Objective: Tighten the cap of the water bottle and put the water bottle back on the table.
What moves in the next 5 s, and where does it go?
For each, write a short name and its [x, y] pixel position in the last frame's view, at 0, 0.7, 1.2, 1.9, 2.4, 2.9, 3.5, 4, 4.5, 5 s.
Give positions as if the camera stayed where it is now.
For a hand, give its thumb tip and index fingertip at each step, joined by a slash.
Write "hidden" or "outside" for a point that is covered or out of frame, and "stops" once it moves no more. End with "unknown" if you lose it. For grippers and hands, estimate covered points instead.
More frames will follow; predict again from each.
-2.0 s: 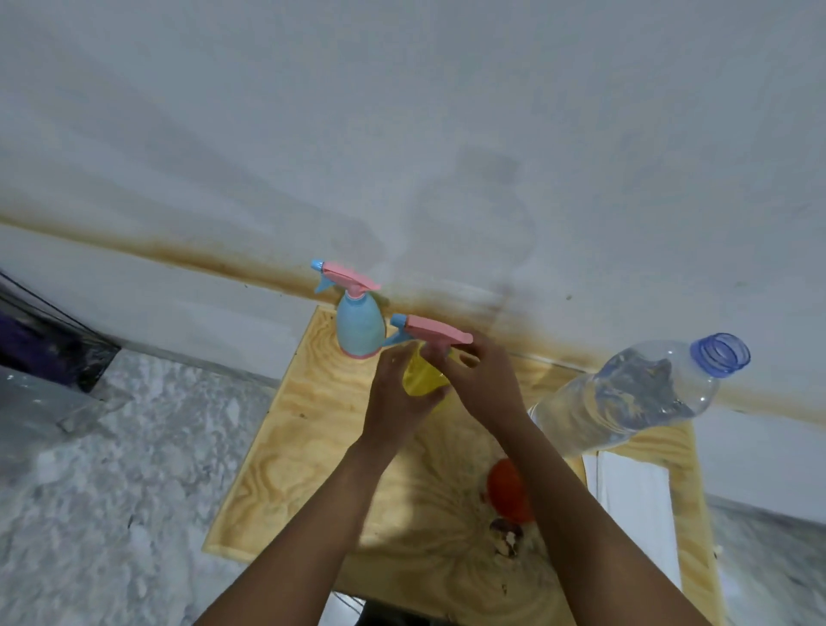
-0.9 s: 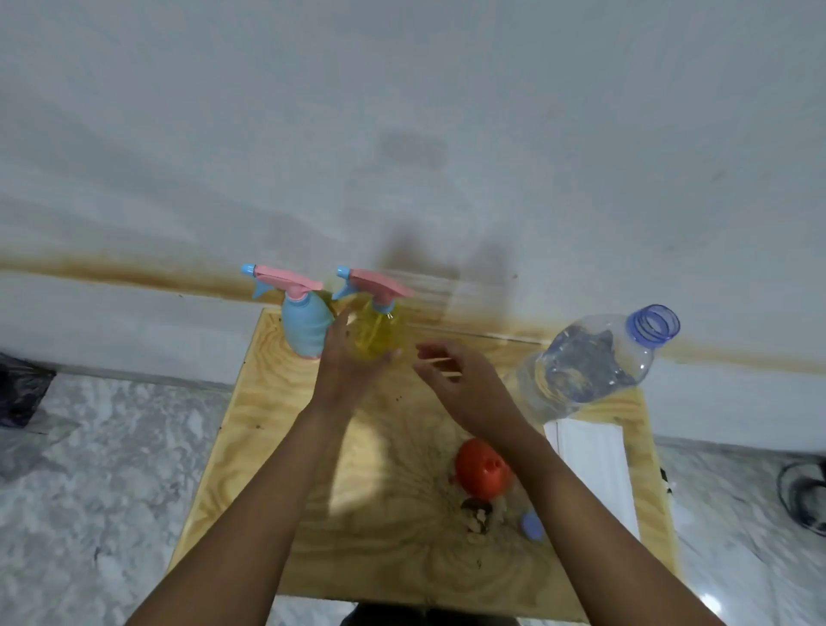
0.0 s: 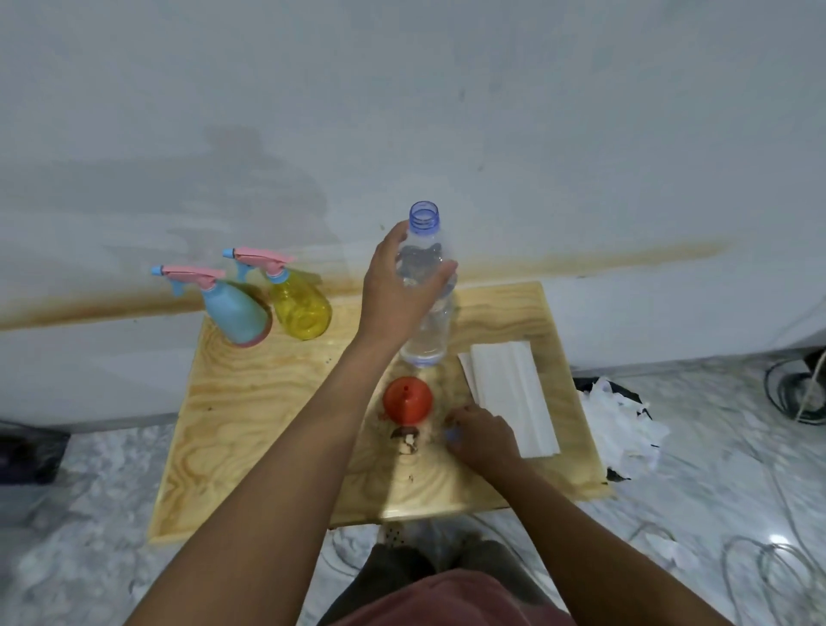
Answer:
clear plastic water bottle: [425, 287] [426, 293] [427, 292] [425, 292] [424, 290] [424, 290] [421, 288] [422, 288] [417, 250] [397, 245]
blue bottle cap: [453, 435] [466, 223] [424, 209] [425, 213] [426, 214] [425, 217] [427, 218] [426, 220] [429, 174] [399, 181]
red funnel: [408, 400] [408, 400] [408, 400] [408, 400] [408, 400] [408, 400] [408, 400] [411, 399] [358, 336] [356, 315]
left hand: [455, 263]/[414, 228] [455, 265]/[414, 229] [454, 266]/[423, 231] [450, 265]/[425, 233] [454, 262]/[420, 222] [451, 266]/[419, 229] [415, 376]/[373, 338] [413, 395]/[404, 383] [355, 329]/[347, 325] [355, 307]/[352, 304]
right hand: [444, 434]/[448, 423] [462, 234]/[461, 212] [408, 222]/[416, 202] [407, 223]/[415, 201] [403, 217]/[412, 198] [409, 222]/[410, 202] [419, 312]/[448, 265] [397, 304]/[426, 258] [392, 258]/[425, 222] [372, 253]/[409, 218]

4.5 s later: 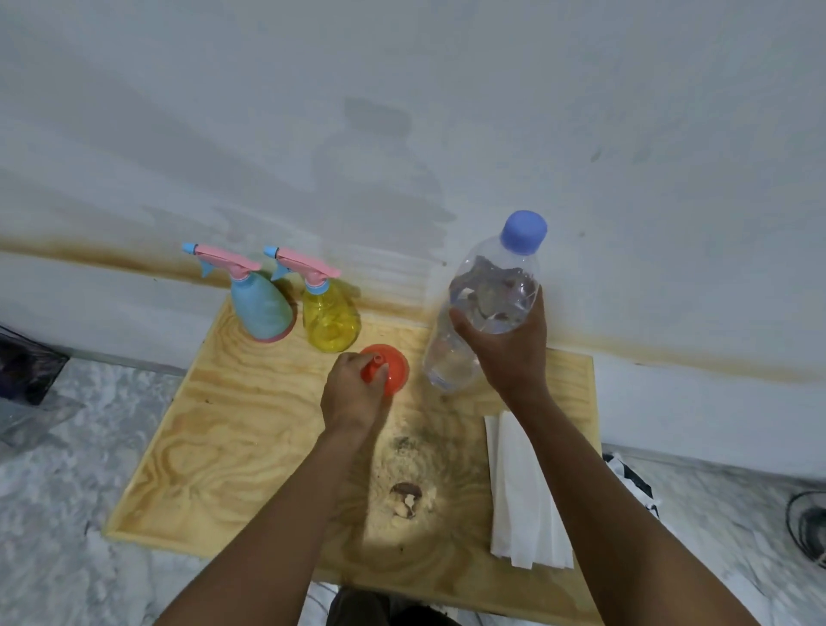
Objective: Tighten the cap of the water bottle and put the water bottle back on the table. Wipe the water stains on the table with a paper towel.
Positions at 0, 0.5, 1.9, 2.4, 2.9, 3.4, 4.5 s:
clear plastic water bottle: [481, 308] [458, 291] [448, 299] stops
blue bottle cap: [524, 231] [482, 224] [480, 210] stops
red funnel: [383, 368] [386, 340] stops
white paper towel sheet: [544, 510] [544, 510] [544, 510] [552, 502] [581, 503] [651, 509] [595, 547]
left hand: [383, 363]/[375, 354] [388, 335]/[385, 328] [460, 512]/[440, 463] [472, 505]/[449, 460] [510, 535]/[500, 493] [511, 536]/[502, 493] [506, 466]/[536, 493]
right hand: [452, 312]/[498, 278] [428, 294]/[479, 264] [504, 527]/[536, 501] [538, 513]/[528, 515] [579, 513]/[566, 501] [659, 508]/[643, 495] [588, 468]/[575, 450]

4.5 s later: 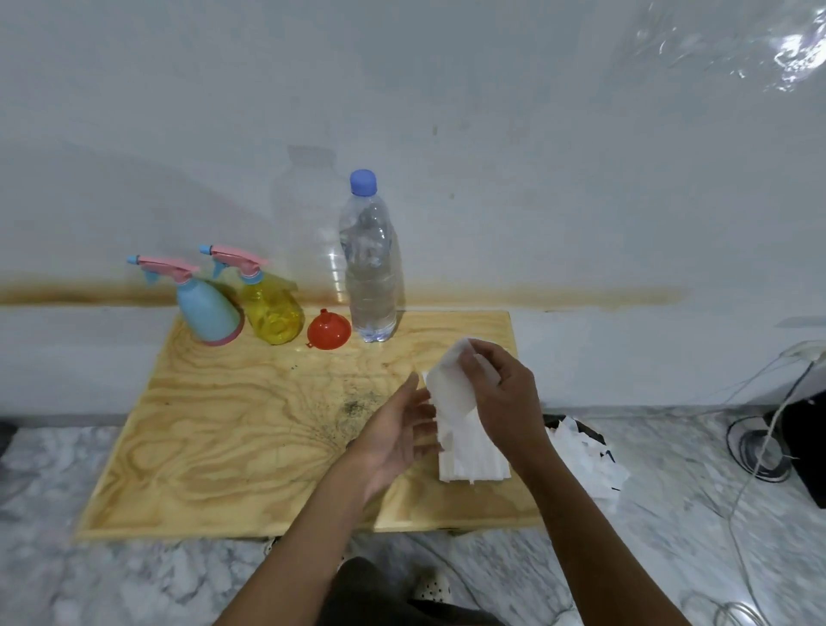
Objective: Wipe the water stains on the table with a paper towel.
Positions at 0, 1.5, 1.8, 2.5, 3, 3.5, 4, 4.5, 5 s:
white paper towel sheet: [456, 379] [213, 392] [217, 394] [217, 403] [211, 389] [207, 379] [220, 406] [303, 364] [509, 407]
left hand: [419, 379]/[448, 398] [200, 430]/[165, 408] [198, 429]/[163, 405] [196, 428]/[164, 405] [194, 427]/[162, 403] [196, 428]/[163, 404] [196, 429]/[166, 412] [253, 366]/[240, 350] [469, 409]/[451, 380]
right hand: [467, 352]/[457, 342] [212, 392]/[208, 367] [212, 408]/[212, 394] [220, 414]/[209, 406] [206, 391]/[204, 381] [199, 382]/[194, 379] [220, 393]/[220, 400] [302, 350]/[299, 342] [514, 396]/[505, 386]

